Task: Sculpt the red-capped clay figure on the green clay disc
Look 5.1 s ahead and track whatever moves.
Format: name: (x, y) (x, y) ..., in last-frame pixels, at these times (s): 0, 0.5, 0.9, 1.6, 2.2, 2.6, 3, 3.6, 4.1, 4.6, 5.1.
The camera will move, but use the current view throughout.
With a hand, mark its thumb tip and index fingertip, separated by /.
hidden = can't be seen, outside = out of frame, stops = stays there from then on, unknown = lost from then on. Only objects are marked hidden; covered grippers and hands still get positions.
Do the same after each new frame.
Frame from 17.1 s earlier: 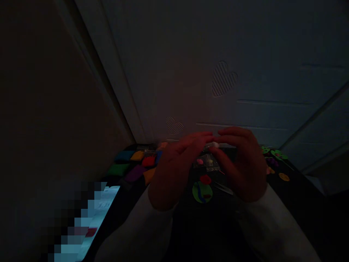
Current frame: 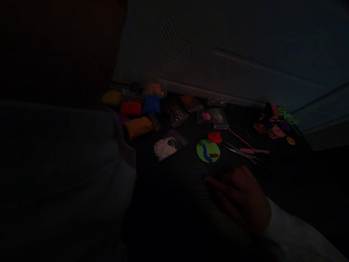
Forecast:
small white clay piece: (207, 178) (207, 179) (219, 173) hidden hidden hidden hidden hidden hidden hidden hidden
right hand: (220, 194)/(208, 179) (212, 188)/(209, 174) (222, 177)/(218, 170) unknown

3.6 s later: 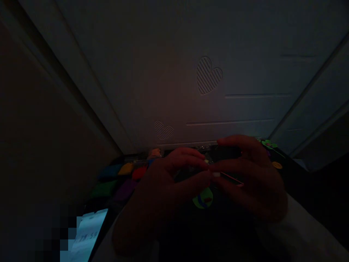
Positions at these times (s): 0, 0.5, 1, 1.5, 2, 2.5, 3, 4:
small white clay piece: (216, 174) (212, 169) (211, 169) (210, 169) (208, 161) (213, 164) (214, 163) (217, 166)
left hand: (211, 173)/(210, 171) (211, 171)/(211, 165) (212, 174)/(212, 167) (211, 173)/(212, 167) (213, 163)/(213, 159) (215, 167)/(217, 165) (215, 165)/(219, 161) (212, 161)/(223, 162)
right hand: (216, 177)/(213, 168) (219, 173)/(215, 167) (218, 173)/(214, 166) (220, 173)/(216, 167) (218, 171)/(218, 162) (215, 170)/(216, 157) (216, 169)/(215, 157) (217, 172)/(217, 158)

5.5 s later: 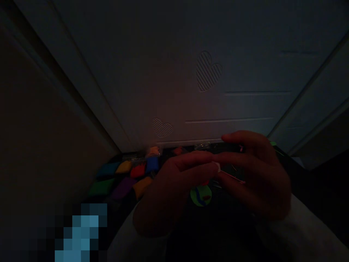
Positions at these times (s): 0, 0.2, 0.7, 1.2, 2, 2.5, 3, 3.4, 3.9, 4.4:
small white clay piece: (217, 167) (217, 166) (216, 165) (216, 164) (199, 172) (193, 191) (192, 192) (199, 189) stops
left hand: (218, 166)/(227, 159) (213, 164)/(221, 160) (216, 166)/(221, 162) (211, 164)/(220, 161) (203, 176)/(198, 170) (196, 195)/(194, 190) (192, 195)/(190, 190) (199, 191)/(197, 186) (201, 189)/(198, 185) (201, 188)/(198, 184)
right hand: (219, 170)/(214, 158) (218, 169)/(214, 158) (219, 169)/(215, 158) (219, 169)/(216, 158) (226, 175)/(222, 166) (220, 190)/(215, 181) (220, 192)/(214, 185) (222, 187)/(217, 180) stops

